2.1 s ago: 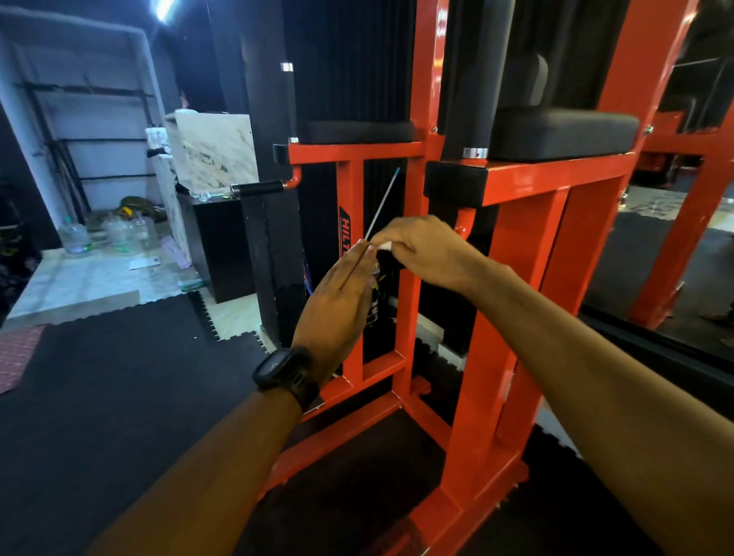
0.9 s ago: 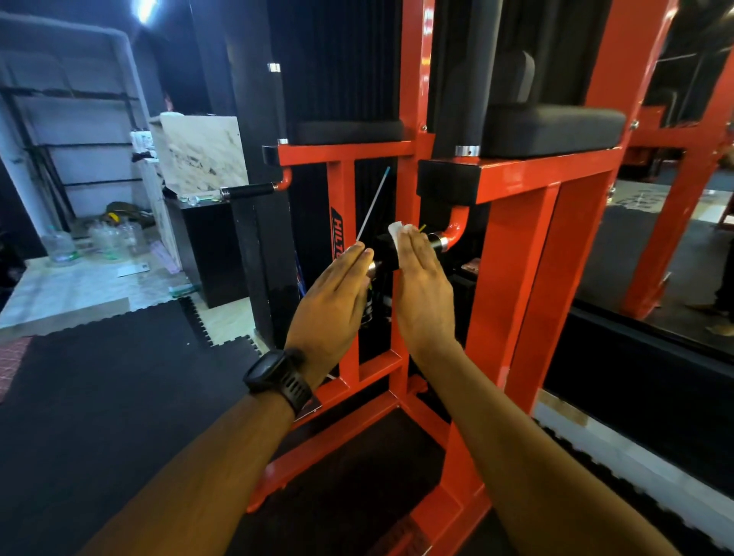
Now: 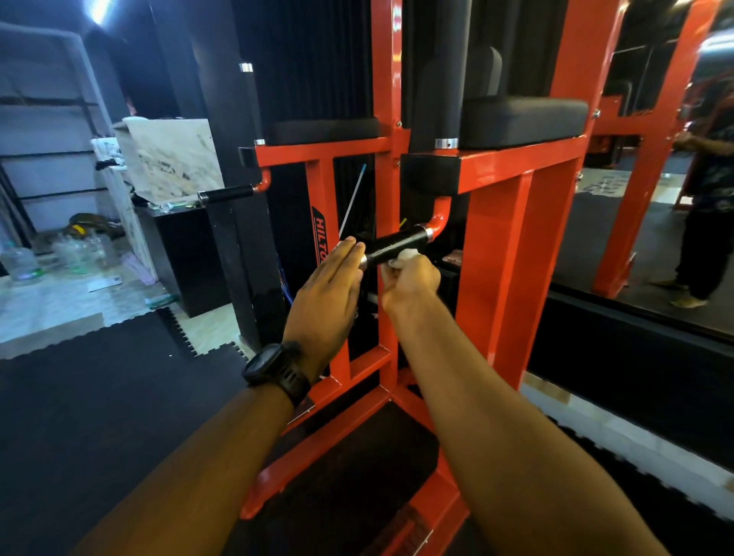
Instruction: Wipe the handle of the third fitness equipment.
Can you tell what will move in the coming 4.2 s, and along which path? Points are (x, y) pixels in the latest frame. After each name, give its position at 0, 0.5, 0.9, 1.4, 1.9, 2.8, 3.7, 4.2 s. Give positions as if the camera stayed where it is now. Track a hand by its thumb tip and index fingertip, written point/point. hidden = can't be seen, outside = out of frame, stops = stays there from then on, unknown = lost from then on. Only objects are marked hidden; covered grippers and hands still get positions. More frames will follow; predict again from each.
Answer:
white cleaning wipe: (404, 257) (392, 215) (382, 237) (393, 235) (400, 228) (404, 246) (372, 246) (371, 243)
right hand: (393, 266)/(393, 252) (395, 250)/(383, 228) (394, 243)/(363, 241) (414, 241)/(377, 234) (399, 256)/(396, 230) (399, 250)/(378, 256) (386, 250)/(370, 233) (388, 244)/(357, 242)

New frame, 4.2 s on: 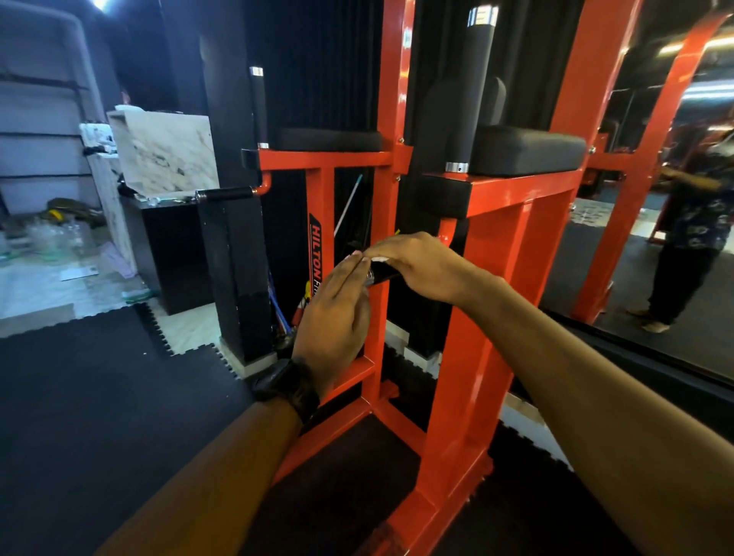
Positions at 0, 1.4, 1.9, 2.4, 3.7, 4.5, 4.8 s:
white cleaning wipe: (377, 259) (465, 118) (443, 142) (443, 113) (487, 58) (495, 48) (465, 63)
left hand: (361, 290)/(363, 259) (435, 185)/(440, 153) (435, 184)/(444, 160) stops
right hand: (394, 261)/(363, 257) (465, 152)/(464, 120) (490, 157)/(453, 142) (502, 123)/(451, 109) (485, 88)/(489, 56) (495, 69)/(482, 65) (473, 106)/(461, 67)

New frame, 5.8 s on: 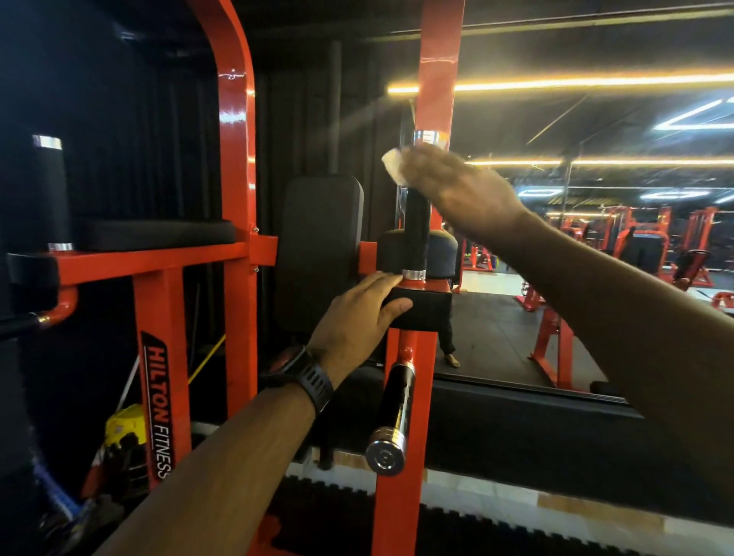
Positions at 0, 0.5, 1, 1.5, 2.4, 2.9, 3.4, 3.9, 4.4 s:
white cleaning wipe: (395, 165) (439, 177) (437, 175) (435, 214) (406, 243) (412, 213) (420, 172) (429, 156) (441, 137)
right hand: (444, 183)/(408, 161) (441, 191)/(425, 189) (445, 194)/(424, 187) (430, 216)/(419, 231) (450, 259)/(407, 247) (428, 248)/(405, 245) (418, 219)/(410, 219) (420, 175)/(422, 178) (429, 179)/(444, 133)

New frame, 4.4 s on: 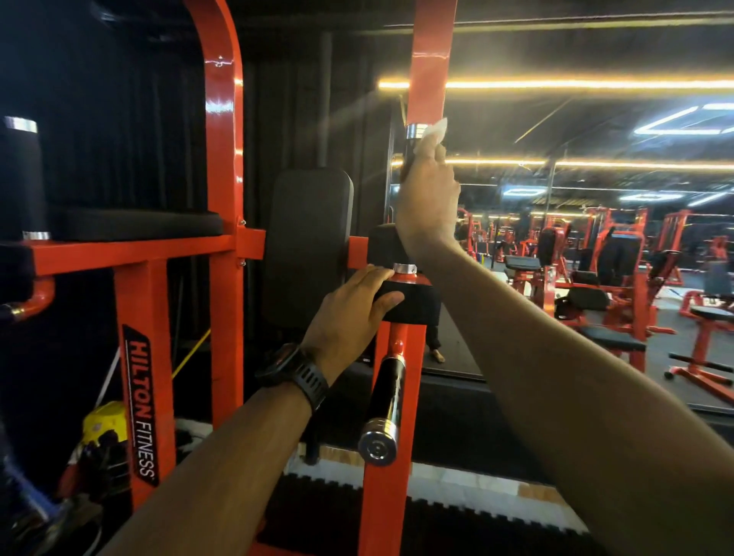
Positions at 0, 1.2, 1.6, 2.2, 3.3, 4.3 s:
white cleaning wipe: (436, 132) (430, 210) (420, 220) (417, 196) (403, 174) (398, 148)
right hand: (423, 173)/(439, 128) (434, 217)/(423, 229) (436, 230)/(423, 228) (420, 246)/(405, 212) (423, 228)/(408, 228) (428, 185)/(401, 155)

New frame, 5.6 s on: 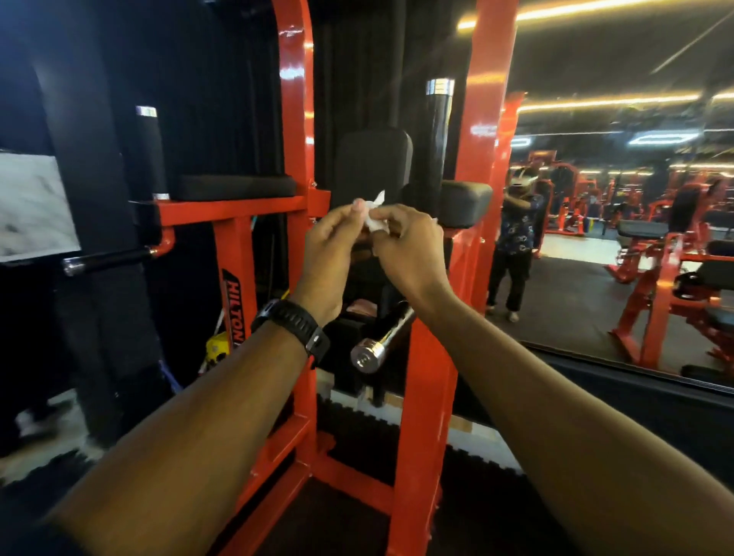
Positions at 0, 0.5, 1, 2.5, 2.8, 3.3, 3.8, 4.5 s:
white cleaning wipe: (374, 214) (251, 252) (51, 294) (76, 254) (86, 254) (84, 251) (93, 252) (87, 249)
left hand: (358, 211)/(376, 213) (231, 246)/(239, 245) (31, 289)/(22, 293) (73, 272)/(65, 248) stops
right hand: (377, 228)/(364, 222) (245, 262)/(246, 259) (58, 294)/(58, 285) (79, 263)/(81, 252) (94, 268)/(86, 251) (98, 283)/(90, 254) (91, 267)/(106, 251) (124, 267)/(102, 247)

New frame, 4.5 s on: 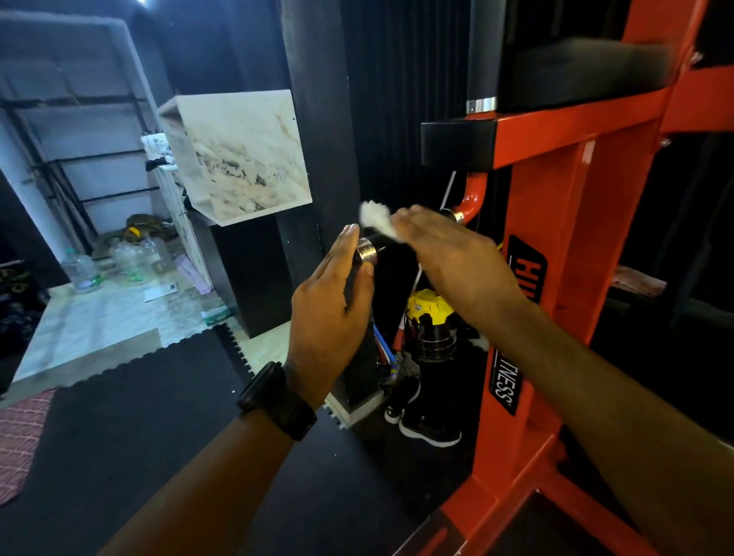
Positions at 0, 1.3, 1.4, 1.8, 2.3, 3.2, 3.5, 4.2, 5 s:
white cleaning wipe: (377, 218) (395, 230) (391, 221) (394, 221) (408, 231) (440, 241) (426, 246) (416, 252) (418, 219)
left hand: (365, 262)/(349, 222) (368, 259)/(349, 224) (369, 259)/(351, 224) (369, 264)/(352, 227) stops
right hand: (429, 250)/(399, 214) (402, 251)/(406, 217) (397, 253)/(403, 225) (393, 257)/(394, 231) (416, 237)/(428, 222) (419, 261)/(422, 245) (400, 260)/(399, 246) (400, 264)/(404, 250) (436, 224)/(412, 211)

